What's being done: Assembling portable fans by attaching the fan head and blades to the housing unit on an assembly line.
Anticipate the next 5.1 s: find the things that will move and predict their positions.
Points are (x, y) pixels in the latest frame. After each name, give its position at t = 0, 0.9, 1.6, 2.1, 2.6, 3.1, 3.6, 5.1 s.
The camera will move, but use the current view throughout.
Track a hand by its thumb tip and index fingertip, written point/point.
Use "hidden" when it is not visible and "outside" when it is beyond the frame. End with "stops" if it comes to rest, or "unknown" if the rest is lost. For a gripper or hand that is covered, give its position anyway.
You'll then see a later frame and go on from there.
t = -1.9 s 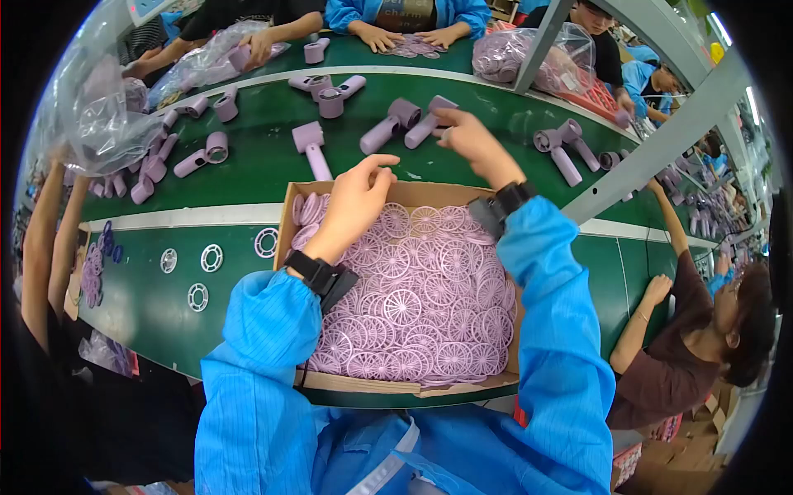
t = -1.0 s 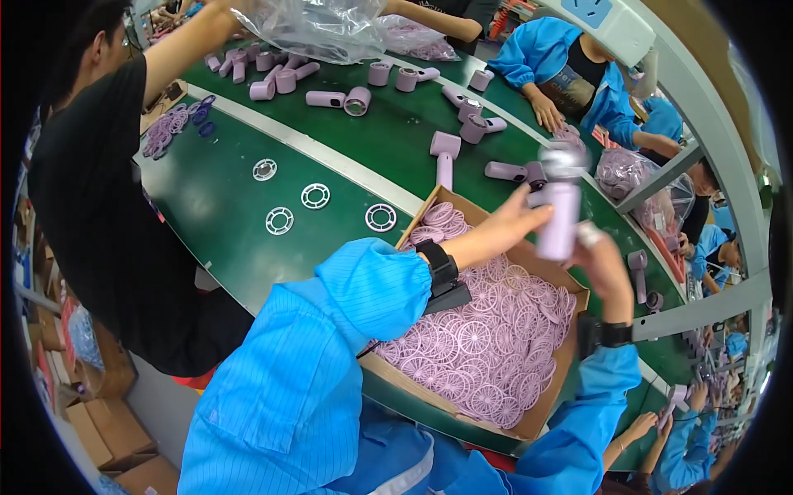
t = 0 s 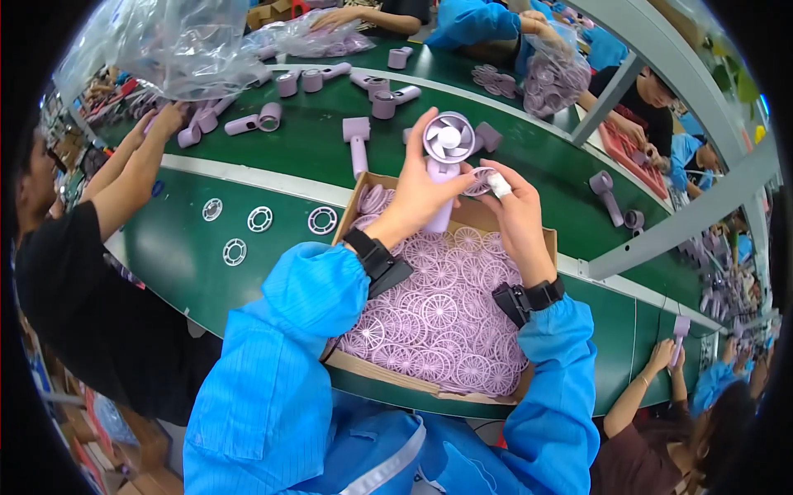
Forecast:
lilac handheld fan: (445, 163) (453, 166) (482, 184) (489, 187) (502, 190) (511, 201) (518, 204) (495, 171)
lilac handheld fan: (606, 196) (606, 196) (606, 196) (606, 196) (606, 196) (606, 196) (606, 196) (526, 187)
round lilac fan grille: (480, 182) (500, 173) (494, 172) (499, 176) (510, 181) (520, 178) (527, 187) hidden
left hand: (472, 180)/(434, 114) (479, 178)/(428, 114) (486, 199)/(477, 139) (491, 203)/(482, 145) (500, 208)/(491, 151) (520, 209)/(507, 156) (532, 203)/(526, 161) (522, 178)/(481, 139)
right hand: (493, 177)/(483, 163) (486, 193)/(503, 166) (491, 197)/(498, 166) (496, 202)/(503, 174) (507, 205)/(514, 177) (521, 197)/(522, 173) (544, 181)/(536, 161) (478, 252)/(467, 233)

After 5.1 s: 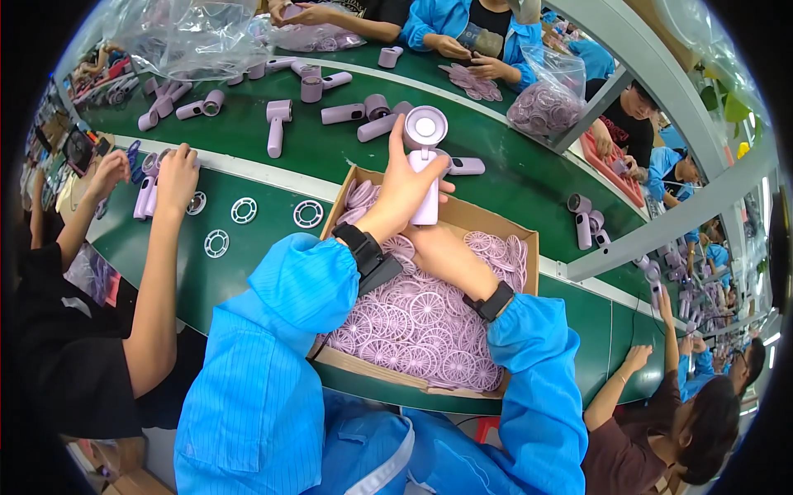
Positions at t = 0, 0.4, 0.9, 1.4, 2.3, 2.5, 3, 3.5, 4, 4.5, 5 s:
lilac handheld fan: (425, 161) (412, 152) (444, 165) (441, 164) (457, 189) (466, 192) (485, 205) (492, 181) (424, 147) stops
lilac handheld fan: (581, 219) (581, 219) (581, 219) (581, 219) (581, 219) (581, 219) (581, 219) (581, 219) (550, 190) (358, 134) (345, 124)
round lilac fan grille: hidden (446, 201) (471, 185) (473, 189) (466, 173) (470, 175) (489, 193) hidden hidden hidden hidden
left hand: (449, 165)/(410, 128) (428, 156)/(386, 118) (461, 187)/(429, 117) (460, 181)/(430, 114) (459, 201)/(448, 145) (465, 205)/(455, 149) (480, 199)/(481, 159) (469, 191)/(468, 172) (461, 192)/(468, 190) (438, 157)/(434, 157) (430, 154)/(388, 112)
right hand: (406, 249)/(395, 228) (439, 217)/(431, 213) (475, 183)/(467, 171) (498, 192)/(465, 179) (460, 199)/(467, 172) (468, 194)/(472, 170) (497, 184)/(492, 161) (498, 193)/(486, 180) (550, 203)/(559, 199) (414, 250)/(409, 225) (440, 209)/(436, 189)

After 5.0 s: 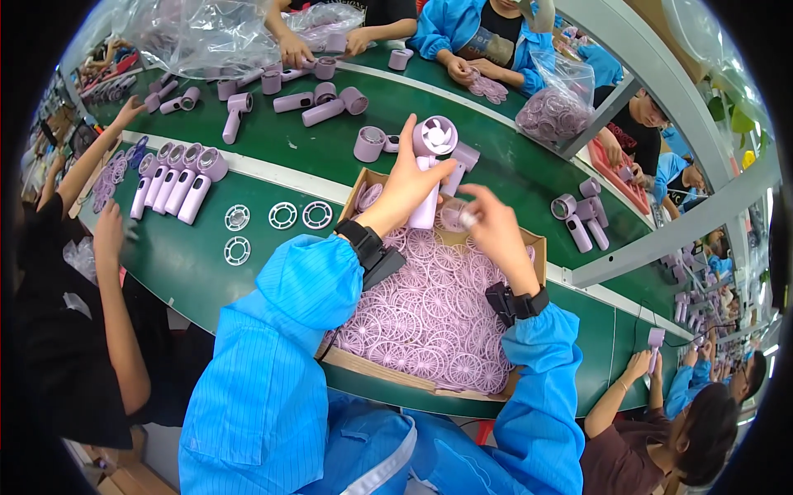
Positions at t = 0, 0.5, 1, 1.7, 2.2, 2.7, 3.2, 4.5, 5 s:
lilac handheld fan: (430, 163) (467, 166) (472, 164) (472, 184) (468, 195) (470, 202) (486, 179) (442, 170) (442, 170)
lilac handheld fan: (571, 220) (571, 220) (571, 220) (571, 220) (571, 220) (571, 220) (571, 220) (448, 171) (422, 163)
round lilac fan grille: (455, 215) (477, 177) (486, 175) (481, 176) (476, 174) (486, 187) hidden hidden hidden
left hand: (456, 164)/(413, 117) (475, 179)/(424, 106) (479, 185)/(425, 110) (467, 200)/(465, 139) (471, 203)/(474, 154) (487, 204)/(486, 164) (462, 185)/(457, 150) (471, 173)/(460, 145) (446, 157)/(411, 122)
right hand: (461, 217)/(457, 197) (474, 197)/(489, 171) (473, 198)/(492, 168) (477, 204)/(483, 170) (484, 197)/(480, 169) (498, 182)/(493, 160) (488, 193)/(461, 184) (450, 272)/(441, 235) (445, 237)/(432, 221)

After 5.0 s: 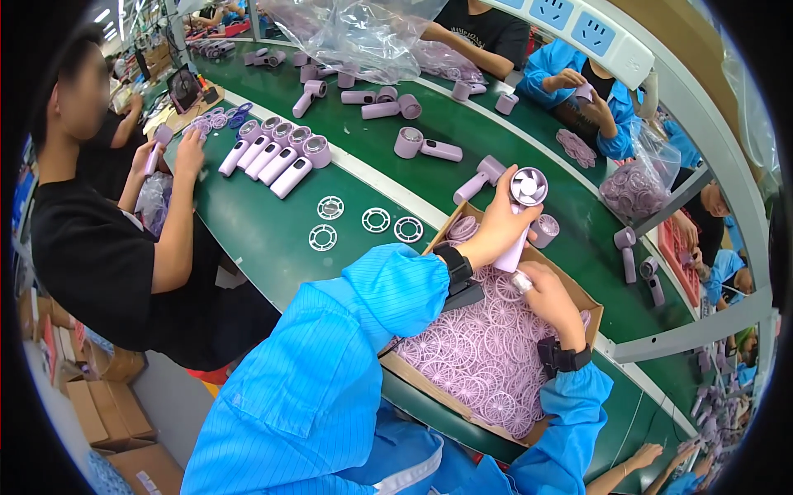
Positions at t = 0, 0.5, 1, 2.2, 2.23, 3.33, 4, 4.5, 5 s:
lilac handheld fan: (520, 214) (520, 220) (518, 219) (571, 244) (572, 243) (552, 255) (561, 262) (556, 231) (522, 208)
lilac handheld fan: (652, 280) (652, 280) (652, 280) (652, 280) (652, 280) (652, 280) (652, 280) (652, 280) (634, 284)
round lilac fan grille: hidden hidden (496, 312) (559, 257) (560, 257) (550, 239) (561, 239) hidden hidden
left hand: (539, 213)/(515, 171) (538, 220)/(515, 176) (533, 217)/(512, 177) (551, 248)/(543, 177) (551, 248)/(545, 178) (534, 260)/(543, 204) (556, 251)/(562, 212) (536, 217)/(511, 191) (539, 258)/(548, 236)
right hand: (519, 283)/(512, 266) (513, 290)/(508, 274) (496, 311)/(489, 299) (578, 264)/(557, 249) (579, 264)/(556, 249) (541, 261)/(549, 239) (565, 247)/(569, 225) (614, 233)/(602, 225) (627, 296)/(634, 302)

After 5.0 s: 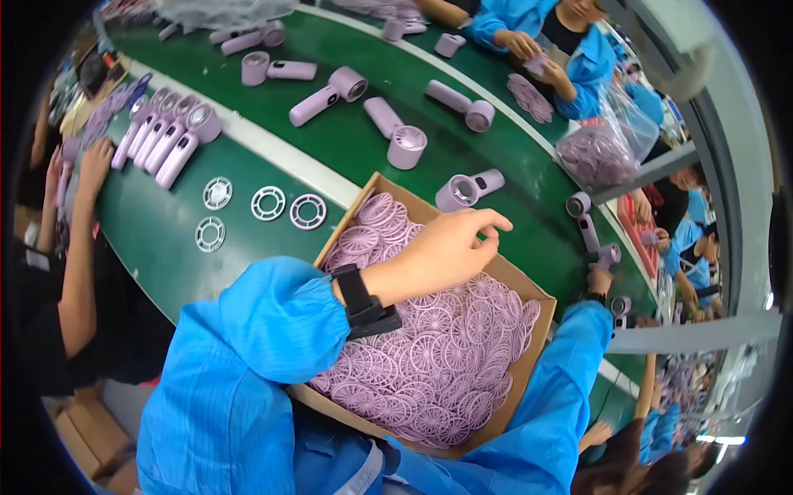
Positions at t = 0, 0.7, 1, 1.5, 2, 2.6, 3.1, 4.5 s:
lilac handheld fan: (605, 257) (436, 334) (455, 297) (526, 363) (507, 295) (517, 288) (516, 278) (521, 276)
round lilac fan grille: hidden hidden (499, 255) (532, 246) (535, 226) (535, 230) (537, 233) (542, 248)
left hand: (491, 244)/(504, 214) (520, 212)/(486, 139) (509, 216)/(472, 134) (526, 248)/(520, 141) (506, 233)/(519, 164) (513, 257)/(520, 189) (513, 259)/(527, 191) (535, 259)/(551, 212)
right hand: (595, 264)/(603, 271) (471, 275)/(473, 254) (504, 256)/(505, 243) (539, 252)/(533, 229) (521, 248)/(545, 220) (528, 256)/(541, 230) (527, 259)/(541, 236) (560, 247)/(566, 213)

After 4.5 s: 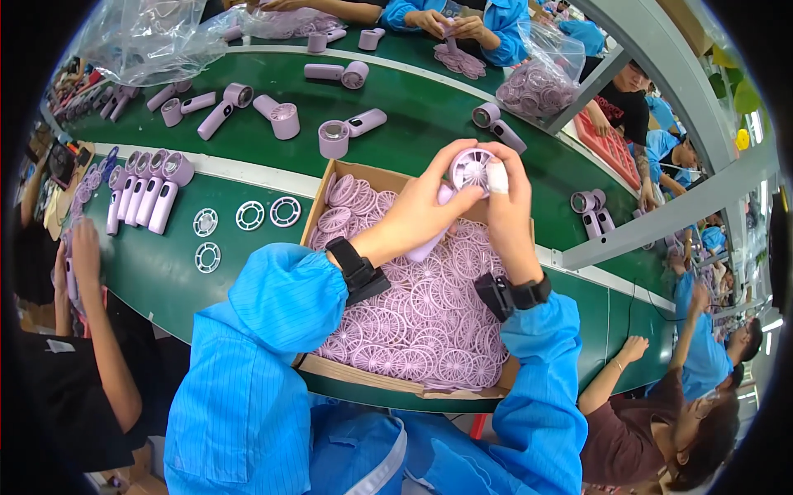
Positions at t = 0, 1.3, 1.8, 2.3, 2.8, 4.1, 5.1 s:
lilac handheld fan: (456, 192) (351, 133) stops
lilac handheld fan: (498, 125) (425, 166) (413, 173) (403, 166) (388, 155) (426, 169) (445, 193)
round lilac fan grille: hidden hidden hidden hidden (418, 208) (469, 160) (456, 161)
left hand: (469, 181)/(470, 140) (443, 171)/(432, 161) (429, 162)/(401, 133) (419, 153)/(392, 128) (406, 138)/(375, 118) (449, 170)/(413, 108) (461, 195)/(444, 135)
right hand: (488, 163)/(484, 136) (419, 251)/(415, 212) (421, 233)/(417, 212) (394, 255)/(389, 238) (421, 219)/(422, 207) (467, 179)/(472, 152) (471, 176)/(467, 150)

